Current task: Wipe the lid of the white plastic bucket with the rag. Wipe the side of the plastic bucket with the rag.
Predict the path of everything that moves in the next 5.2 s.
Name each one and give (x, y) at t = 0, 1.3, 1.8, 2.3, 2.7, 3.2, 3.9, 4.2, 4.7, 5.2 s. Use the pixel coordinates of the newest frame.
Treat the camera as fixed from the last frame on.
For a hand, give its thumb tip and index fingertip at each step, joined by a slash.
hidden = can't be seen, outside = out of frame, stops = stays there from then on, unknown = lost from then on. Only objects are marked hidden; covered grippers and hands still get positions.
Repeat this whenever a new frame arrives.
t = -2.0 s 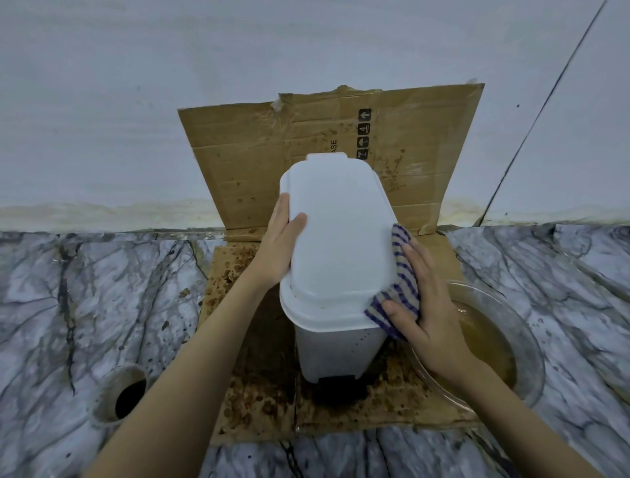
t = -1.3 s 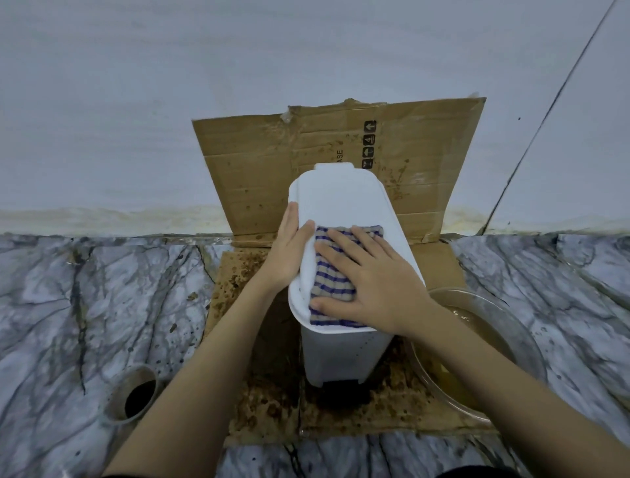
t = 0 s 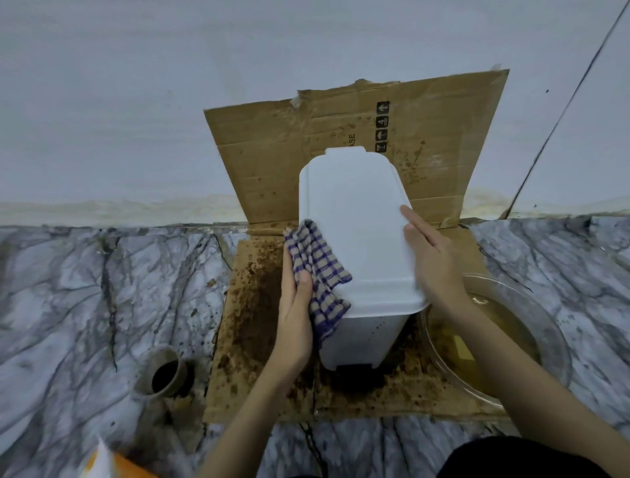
white plastic bucket with lid: (361, 256) (362, 254) (361, 253) (360, 254) (358, 255) (363, 256) (356, 256) (329, 251) (299, 255) (287, 260)
blue striped checked rag: (317, 276) (320, 275) (358, 266) (370, 228) (352, 231) (385, 222) (422, 264) (380, 230) (308, 189) (314, 233)
left hand: (308, 267)/(289, 240) (309, 265)/(280, 244) (381, 266)/(359, 237) (388, 212)/(372, 183) (320, 203)/(311, 199) (316, 210)/(305, 196) (396, 196)/(375, 174) (369, 202)/(356, 175) (328, 223)/(285, 174) (281, 231)/(246, 181)
right hand: (410, 221)/(402, 204) (413, 220)/(404, 203) (412, 221)/(403, 204) (410, 220)/(399, 202) (366, 196)/(365, 178) (366, 214)/(379, 186) (419, 236)/(415, 217) (378, 212)/(374, 192) (314, 165)/(312, 154) (318, 213)/(309, 206)

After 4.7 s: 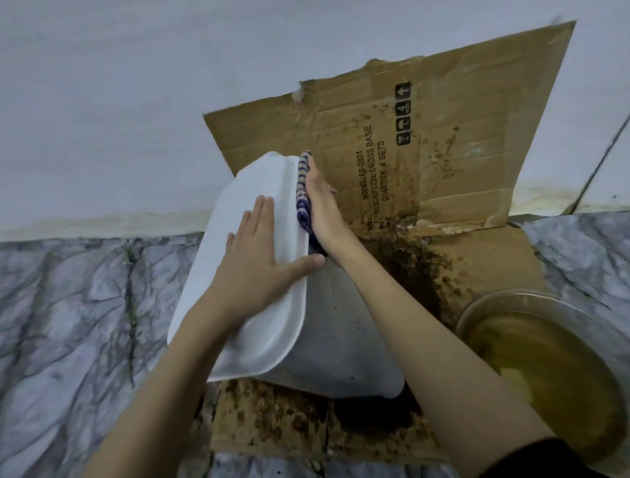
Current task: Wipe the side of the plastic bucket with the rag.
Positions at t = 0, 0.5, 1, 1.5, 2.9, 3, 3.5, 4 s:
white plastic bucket with lid: (285, 288) (274, 293) (274, 290) (271, 291) (265, 295) (264, 295) (269, 294) (270, 294)
blue striped checked rag: (305, 200) (324, 246) (351, 266) (279, 238) (319, 308) (354, 313) (335, 322) (353, 336)
left hand: (319, 248)/(268, 187) (263, 258)/(224, 199) (255, 256)/(219, 198) (246, 247)/(215, 200) (233, 247)/(205, 207) (234, 248)/(205, 206) (241, 245)/(211, 203) (241, 247)/(211, 204)
right hand: (309, 172)/(310, 157) (326, 223)/(318, 214) (357, 248)/(355, 238) (267, 231)/(271, 201) (312, 304)/(312, 272) (343, 303)/(349, 281) (333, 308)/(350, 290) (342, 326)/(347, 301)

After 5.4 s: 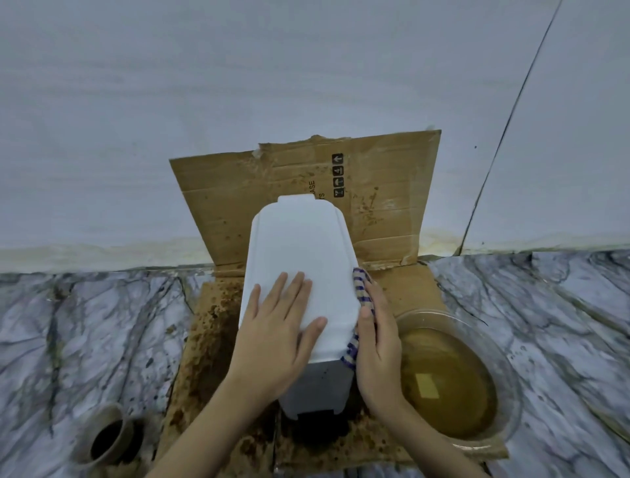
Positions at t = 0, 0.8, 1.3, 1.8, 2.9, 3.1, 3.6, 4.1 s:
white plastic bucket with lid: (303, 301) (306, 270) stops
blue striped checked rag: (360, 313) (332, 265) (337, 245) (344, 334) (334, 269) (333, 246) (321, 249) (295, 268)
left hand: (321, 311)/(308, 281) (304, 180)/(296, 205) (310, 169)/(301, 198) (301, 168)/(295, 188) (301, 169)/(296, 187) (302, 169)/(297, 186) (307, 185)/(309, 179) (309, 182)/(311, 179)
right hand: (364, 305)/(366, 275) (328, 267)/(349, 240) (334, 238)/(356, 213) (348, 324)/(356, 302) (336, 262)/(355, 242) (313, 244)/(337, 219) (311, 255)/(312, 230) (268, 285)/(281, 254)

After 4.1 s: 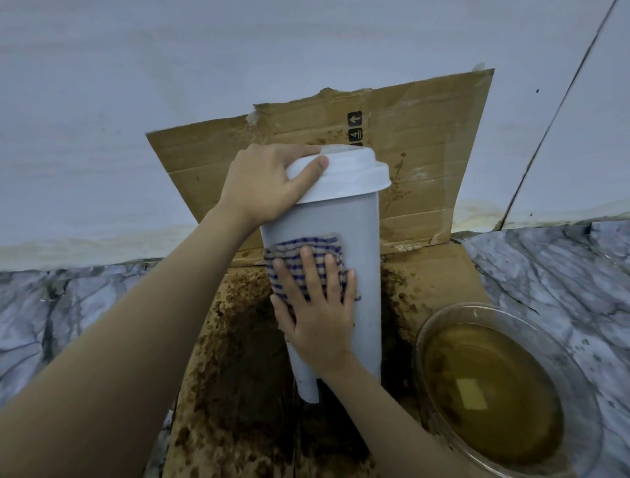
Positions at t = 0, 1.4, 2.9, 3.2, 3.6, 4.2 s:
white plastic bucket with lid: (325, 269) (331, 267) (343, 337) (341, 323) (341, 310) (295, 286)
blue striped checked rag: (306, 271) (357, 318) (421, 339) (420, 357) (422, 359) (425, 242)
left hand: (321, 152)/(323, 147) (325, 145)/(326, 143) (391, 363)/(363, 286) (311, 238)/(267, 205) (305, 231)/(302, 235) (265, 241)/(233, 282)
right hand: (273, 293)/(287, 256) (334, 313)/(381, 289) (413, 293)/(442, 275) (416, 312)/(453, 295) (399, 323)/(453, 305) (399, 218)/(388, 214)

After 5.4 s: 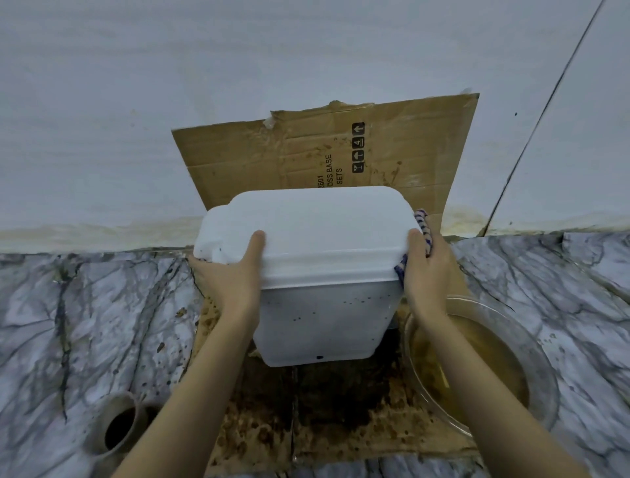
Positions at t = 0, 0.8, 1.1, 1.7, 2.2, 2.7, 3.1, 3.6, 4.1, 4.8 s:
blue striped checked rag: (417, 244) (414, 233) (353, 234) (403, 250) (406, 257) (410, 255) (416, 239) (340, 240) (337, 239) (226, 241)
left hand: (257, 230)/(194, 245) (269, 225)/(251, 210) (267, 229)/(251, 212) (271, 227)/(253, 209) (270, 230)/(252, 211) (269, 228)/(252, 210) (269, 226)/(251, 207) (257, 224)/(250, 208) (377, 234)/(358, 210) (248, 224)/(238, 206)
right hand: (416, 227)/(422, 212) (397, 210)/(401, 198) (309, 222)/(317, 213) (399, 250)/(427, 220) (410, 254)/(427, 230) (414, 241)/(418, 216) (409, 236)/(421, 215) (312, 224)/(302, 204) (398, 221)/(390, 205) (399, 217)/(388, 204)

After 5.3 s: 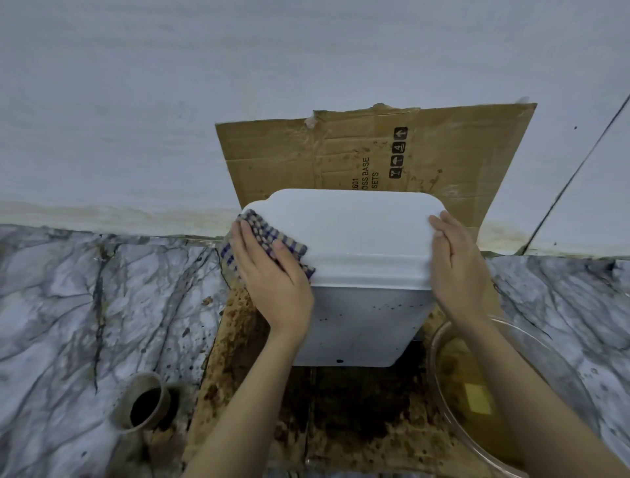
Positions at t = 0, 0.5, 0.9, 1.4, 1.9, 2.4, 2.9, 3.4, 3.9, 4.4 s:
blue striped checked rag: (266, 248) (270, 262) (273, 269) (246, 238) (287, 253) (303, 240) (265, 222) (258, 221) (274, 227) (301, 232)
left hand: (273, 239)/(244, 221) (281, 255)/(256, 238) (298, 267)/(267, 246) (235, 218)/(230, 201) (328, 248)/(319, 219) (321, 270)/(313, 214) (259, 241)/(271, 195) (255, 240)/(265, 197) (270, 247)/(274, 206) (327, 257)/(312, 209)

